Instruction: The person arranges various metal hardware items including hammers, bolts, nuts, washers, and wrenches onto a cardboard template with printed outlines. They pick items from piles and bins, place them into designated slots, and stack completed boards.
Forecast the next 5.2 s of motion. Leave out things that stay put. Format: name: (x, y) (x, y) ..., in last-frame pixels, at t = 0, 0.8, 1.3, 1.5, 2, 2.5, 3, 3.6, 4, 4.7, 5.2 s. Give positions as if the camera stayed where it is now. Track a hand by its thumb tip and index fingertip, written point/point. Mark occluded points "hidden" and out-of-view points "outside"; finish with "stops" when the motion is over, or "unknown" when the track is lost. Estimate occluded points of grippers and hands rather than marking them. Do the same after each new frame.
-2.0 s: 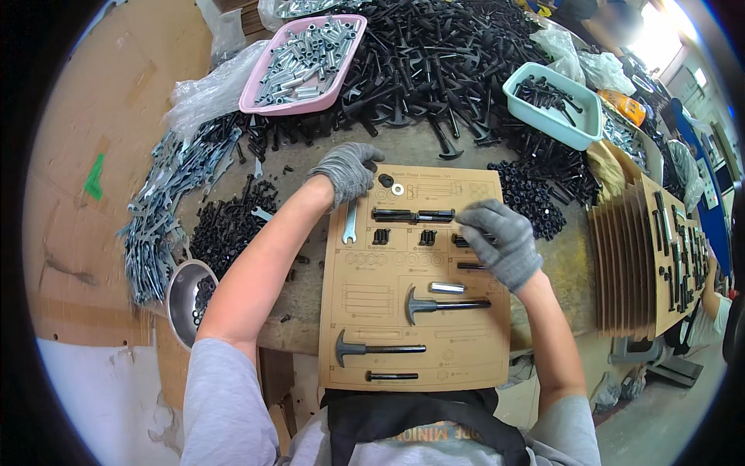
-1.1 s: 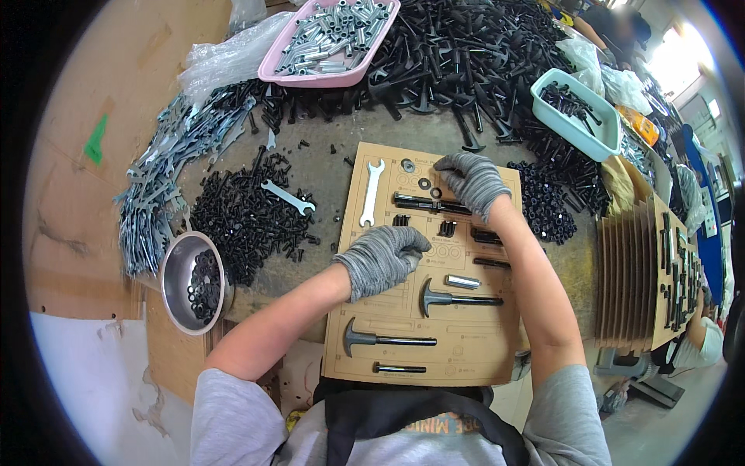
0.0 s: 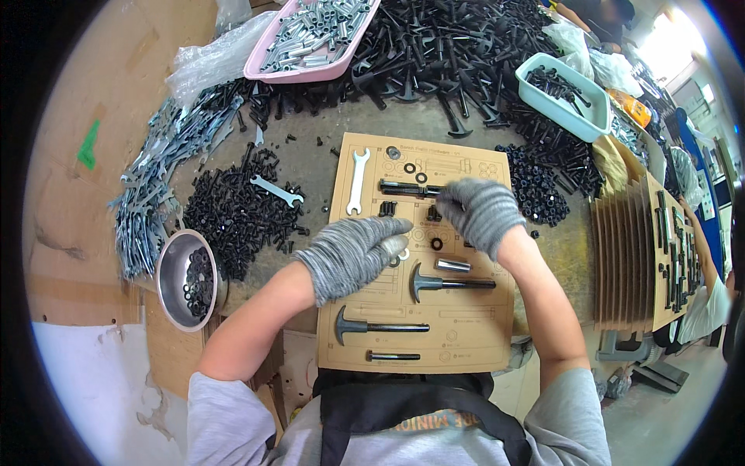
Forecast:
small black washer: (420, 177) (420, 177) (407, 169) (401, 167) stops
large shiny washer: (403, 253) (403, 255) (403, 255) (403, 255) (403, 255) (419, 238) stops
left hand: (400, 242)/(401, 224) (389, 167)/(387, 150) (388, 169)/(388, 154) (389, 166)/(387, 155) (377, 179)/(376, 168) (392, 265)/(398, 239) (400, 254)/(405, 233) (401, 257)/(410, 230) (208, 270)/(201, 260) (196, 261)/(193, 253) (444, 241)/(439, 232)
right hand: (444, 206)/(444, 200) (432, 178)/(420, 174) (411, 170)/(411, 164) (406, 165)/(408, 160) (425, 189)/(424, 183) (429, 258)/(423, 238) (446, 257)/(442, 238) (451, 254)/(443, 230) (532, 228)/(525, 212) (546, 234)/(543, 225) (503, 235)/(502, 221)

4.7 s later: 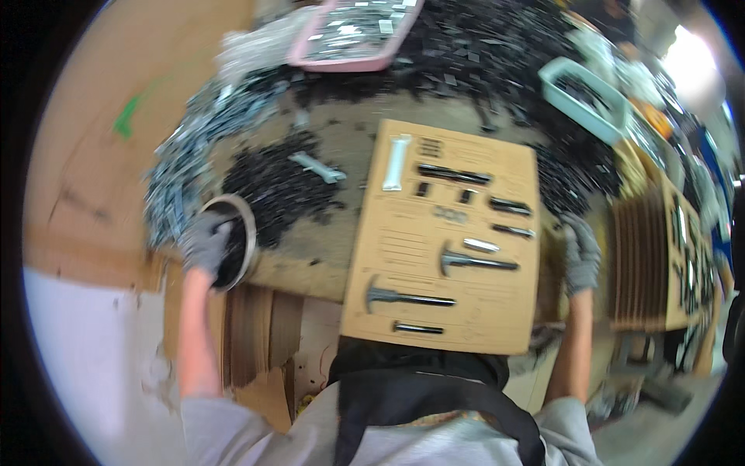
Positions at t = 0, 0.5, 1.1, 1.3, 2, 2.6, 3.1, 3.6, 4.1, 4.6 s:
bunch of four black nuts: hidden hidden hidden hidden hidden hidden (556, 247) (543, 219) (528, 190) (511, 161)
left hand: (232, 227)/(229, 219) (474, 224)/(469, 216) (451, 229)/(457, 214) (452, 229)/(459, 214) (547, 215)/(553, 204) (553, 225)/(550, 218) (552, 242)/(550, 234) (557, 256)/(556, 246) (510, 162)/(500, 153) (501, 175)/(509, 157)
right hand: (568, 228)/(565, 219) (529, 220)/(528, 207) (478, 237)/(478, 219) (480, 237)/(480, 218) (558, 237)/(565, 234) (559, 238)/(565, 234) (564, 261)/(565, 252) (565, 259)/(569, 255) (541, 196)/(544, 192) (522, 178)/(522, 165)

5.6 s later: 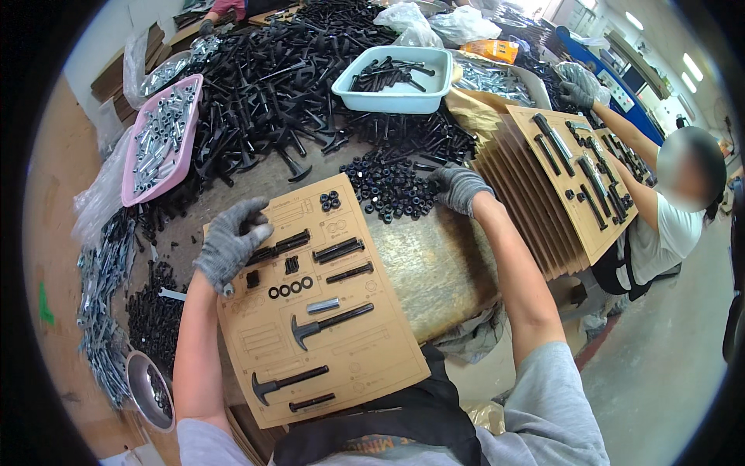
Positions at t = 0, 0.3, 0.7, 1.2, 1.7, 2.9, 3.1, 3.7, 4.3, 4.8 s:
pair of black nuts: hidden (439, 202) (337, 224) stops
black hex nut: hidden hidden hidden hidden hidden (454, 234) (459, 236) (385, 272) (371, 286) (371, 286)
black hex nut: hidden hidden hidden hidden hidden hidden hidden (405, 268) (354, 366) (354, 368)
left hand: (270, 231)/(264, 203) (209, 293)/(203, 276) (203, 331)/(199, 323) (201, 331)/(198, 323) (199, 330)/(195, 321) (197, 329)/(195, 320) (197, 331)/(195, 321) (201, 330)/(198, 321) stops
right hand: (440, 189)/(435, 179) (445, 201)/(448, 193) (348, 222)/(345, 212) (434, 194)/(433, 186) (430, 226)/(435, 216) (460, 233)/(459, 227) (460, 241)/(462, 234) (397, 273)/(395, 261) (363, 368)/(359, 357) (436, 203)/(441, 194)

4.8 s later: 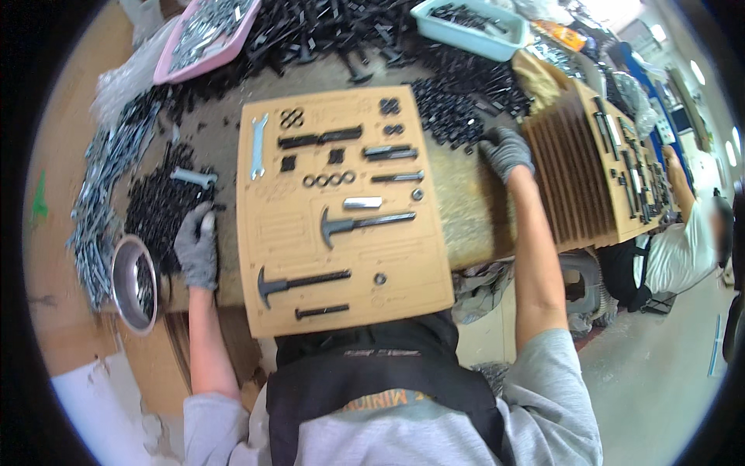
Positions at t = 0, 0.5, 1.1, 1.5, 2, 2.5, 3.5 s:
handful of black nuts: hidden hidden hidden (449, 153) (459, 166) (467, 161) (288, 183)
left hand: (208, 216)/(207, 206) (210, 214)/(208, 204) (208, 185)/(208, 171) (431, 149)/(432, 138) (434, 154)/(433, 148) (452, 160)/(454, 152) (272, 195)/(270, 184)
right hand: (481, 144)/(487, 138) (383, 311)/(386, 294) (459, 154)/(460, 145) (460, 147)/(460, 138) (481, 166)/(484, 157) (464, 169)/(466, 162) (291, 191)/(294, 184)

